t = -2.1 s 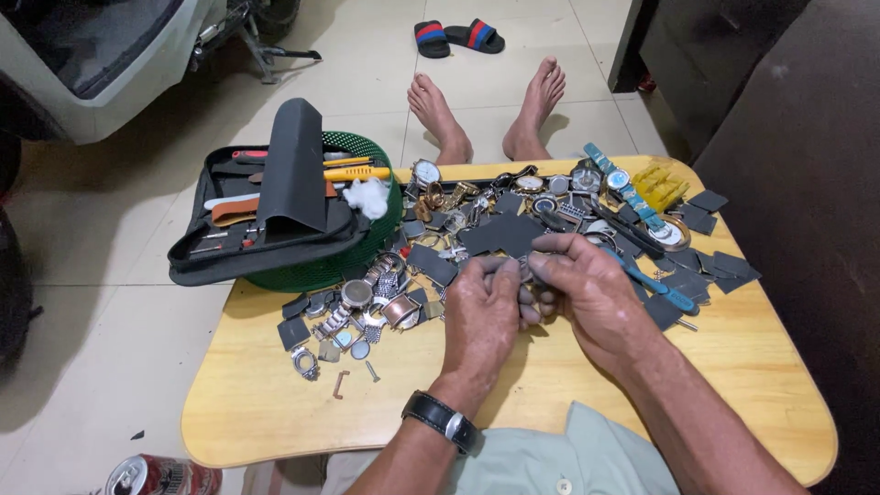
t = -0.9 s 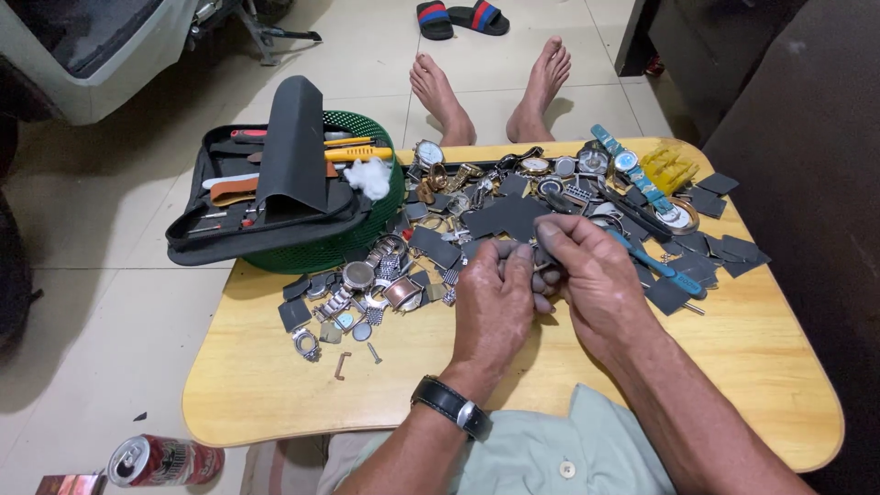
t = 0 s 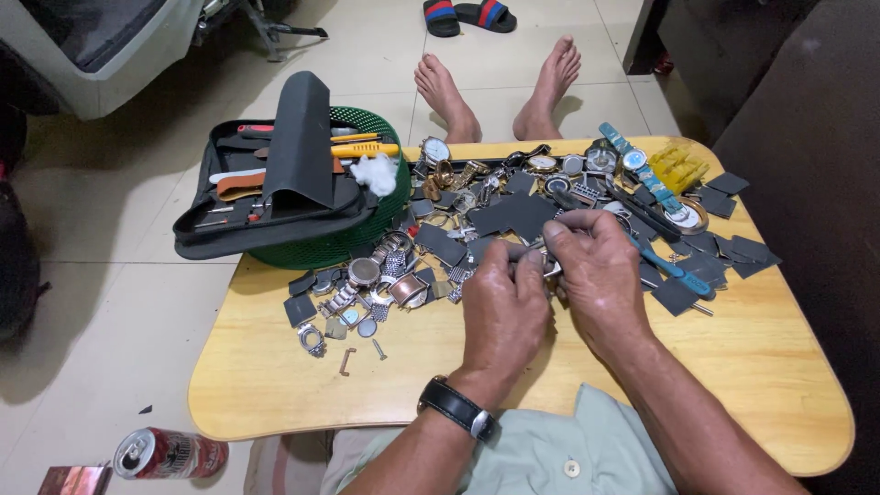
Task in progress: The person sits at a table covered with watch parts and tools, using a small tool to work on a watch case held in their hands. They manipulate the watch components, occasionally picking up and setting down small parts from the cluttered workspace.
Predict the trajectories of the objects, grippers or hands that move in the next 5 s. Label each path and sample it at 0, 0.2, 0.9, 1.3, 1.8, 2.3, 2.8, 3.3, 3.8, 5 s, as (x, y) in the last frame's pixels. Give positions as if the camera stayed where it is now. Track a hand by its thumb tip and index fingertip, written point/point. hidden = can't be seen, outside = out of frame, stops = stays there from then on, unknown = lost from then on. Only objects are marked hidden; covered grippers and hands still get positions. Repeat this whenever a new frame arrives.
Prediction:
small silver metal watch case: (549, 261) (542, 260) (544, 262) (536, 259) (528, 259) (541, 261) (529, 256) (532, 256) (544, 263) (536, 258)
left hand: (528, 255)/(531, 255) (520, 252)/(528, 253) (525, 254)/(531, 258) (521, 255)/(528, 255) (508, 253)/(513, 237) (519, 256)/(532, 248) (512, 252)/(521, 244) (516, 255)/(527, 247) stops
right hand: (555, 231)/(563, 221) (550, 239)/(559, 224) (548, 232)/(561, 221) (537, 232)/(551, 218) (531, 251)/(552, 228) (548, 233)/(560, 222) (540, 242)/(549, 232) (543, 240)/(556, 220) (551, 234)/(563, 222) (542, 228)/(558, 219)

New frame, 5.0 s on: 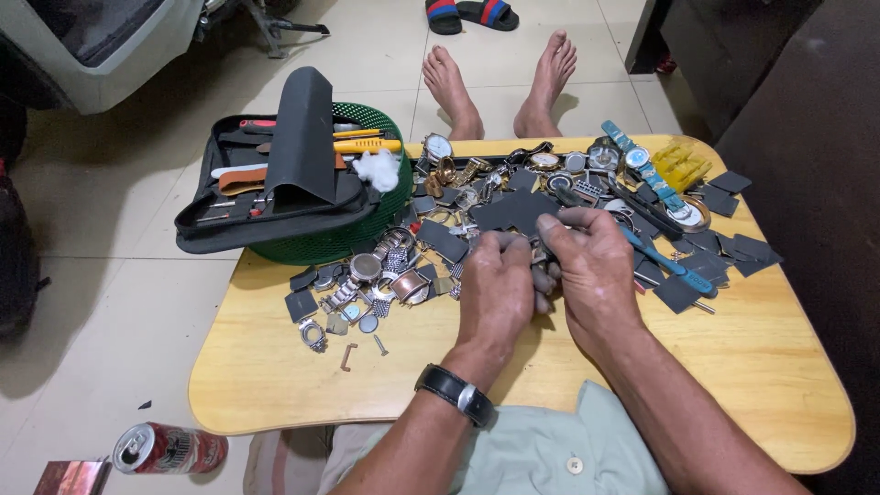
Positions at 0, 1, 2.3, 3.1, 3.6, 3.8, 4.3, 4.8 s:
left hand: (521, 248)/(533, 247) (513, 242)/(524, 242) (526, 248)/(524, 231) (517, 247)/(529, 234) (515, 249)/(513, 237) (520, 254)/(526, 246) stops
right hand: (546, 222)/(562, 214) (536, 225)/(541, 216) (550, 220)/(565, 211) (548, 227)/(552, 221) (537, 237)/(556, 212) (542, 227)/(562, 213) (549, 232)/(562, 217) (547, 248)/(562, 222)

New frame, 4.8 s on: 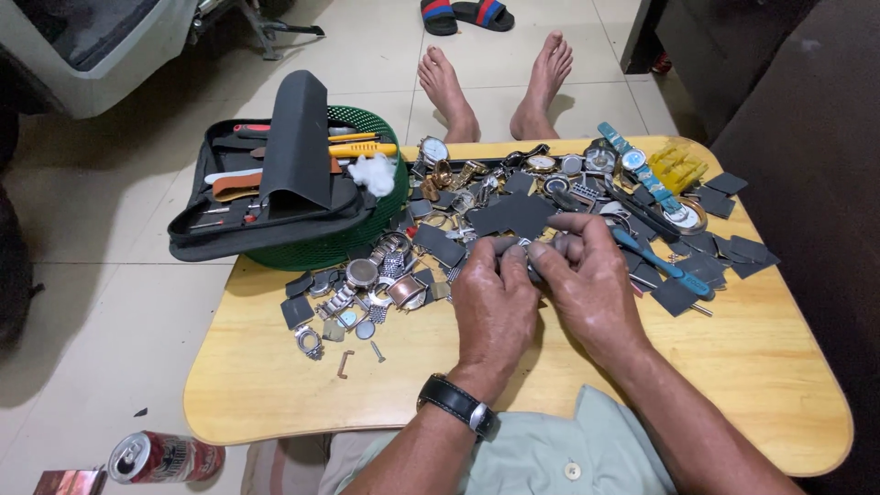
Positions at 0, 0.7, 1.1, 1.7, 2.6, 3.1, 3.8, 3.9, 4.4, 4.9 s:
small silver metal watch case: (529, 256) (537, 260) (544, 264) (543, 263) (548, 265) (542, 265) (535, 260) stops
left hand: (512, 252)/(520, 245) (515, 252)/(530, 247) (522, 258)/(538, 251) (527, 257)/(537, 249) (531, 261)/(541, 257) (517, 260)/(532, 255) (515, 255)/(520, 245) (519, 258)/(513, 233) (523, 256)/(529, 247) (522, 255)/(522, 245)
right hand: (542, 251)/(556, 224) (550, 240)/(562, 224) (548, 234)/(560, 223) (549, 229)/(560, 218) (555, 228)/(562, 219) (554, 242)/(561, 225) (548, 237)/(558, 225) (550, 236)/(557, 227) (540, 238)/(546, 235) (547, 241)/(558, 224)

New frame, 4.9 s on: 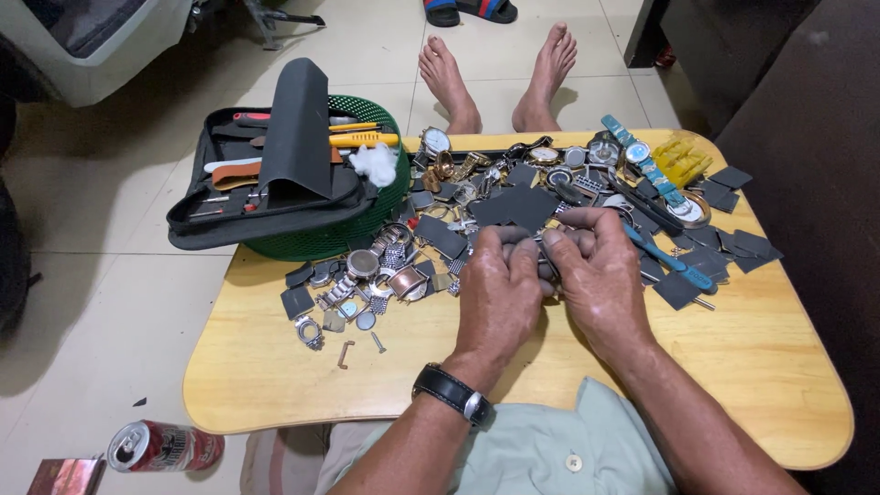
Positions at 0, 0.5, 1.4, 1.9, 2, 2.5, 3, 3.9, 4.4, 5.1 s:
left hand: (527, 248)/(527, 238) (529, 246)/(533, 243) (537, 249)/(543, 247) (522, 242)/(522, 238) (523, 242)/(521, 222) (524, 243)/(530, 235) (534, 250)/(535, 247) (527, 245)/(533, 242) (517, 243)/(525, 237) (522, 243)/(532, 241)

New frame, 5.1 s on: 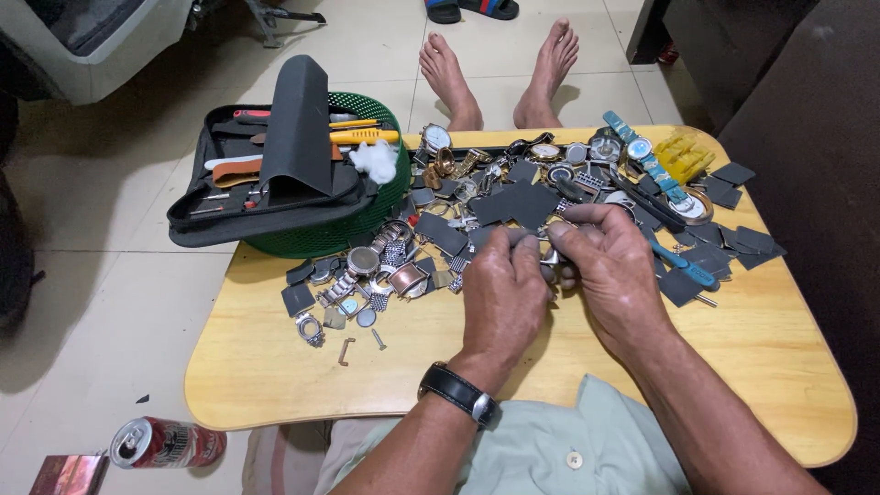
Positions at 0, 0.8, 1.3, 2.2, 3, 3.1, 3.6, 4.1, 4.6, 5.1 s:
small silver metal watch case: (550, 253) (559, 255) (550, 256) (555, 250) (555, 254) (557, 254) (566, 250) (563, 250) (573, 253) (565, 249)
left hand: (523, 240)/(533, 239) (538, 244)/(532, 222) (527, 238)/(519, 221) (534, 253)/(520, 222) (534, 246)/(520, 220) (539, 246)/(527, 217) (553, 248)/(541, 231) (550, 243)/(556, 246) (562, 248)/(567, 246) (549, 242)/(558, 243)
right hand: (551, 230)/(567, 214) (557, 227)/(562, 212) (552, 236)/(556, 217) (556, 229)/(571, 214) (550, 231)/(562, 217) (555, 229)/(564, 218) (569, 220)/(577, 208) (565, 226)/(567, 212) (578, 223)/(575, 215) (571, 225)/(567, 215)

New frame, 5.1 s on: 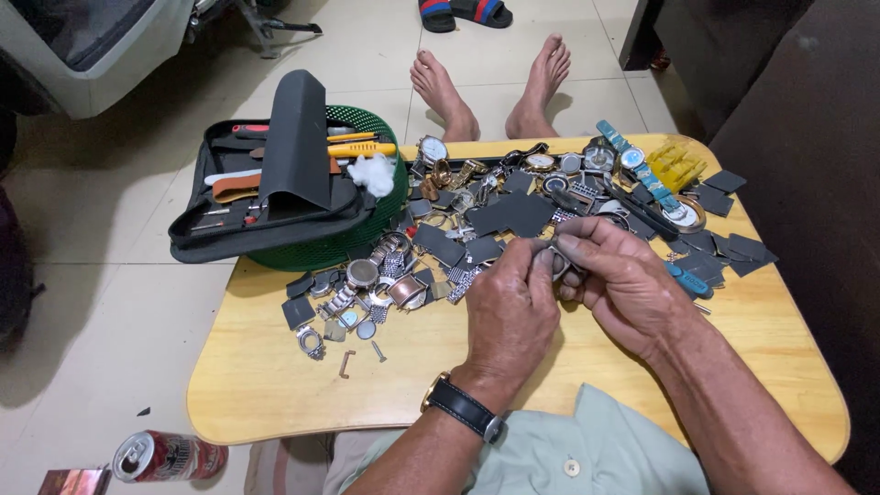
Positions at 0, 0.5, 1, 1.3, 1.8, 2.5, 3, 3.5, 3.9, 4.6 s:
small silver metal watch case: (557, 261) (557, 260) (547, 262) (552, 263) (542, 264) (534, 265) (539, 262) (531, 263) (539, 266) (550, 264)
left hand: (541, 255)/(550, 256) (546, 257)/(552, 261) (533, 259)/(538, 258) (536, 258)/(546, 262) (521, 260)/(533, 265) (517, 260)/(528, 250) (515, 255)/(524, 253) (511, 259)/(509, 231) (520, 259)/(528, 249) (529, 260)/(539, 257)
right hand: (562, 238)/(558, 227) (561, 241)/(562, 229) (552, 242)/(551, 230) (553, 244)/(553, 230) (547, 247)/(557, 227) (539, 256)/(554, 228) (546, 244)/(561, 228) (540, 249)/(555, 236) (546, 239)/(547, 230) (552, 230)/(564, 218)

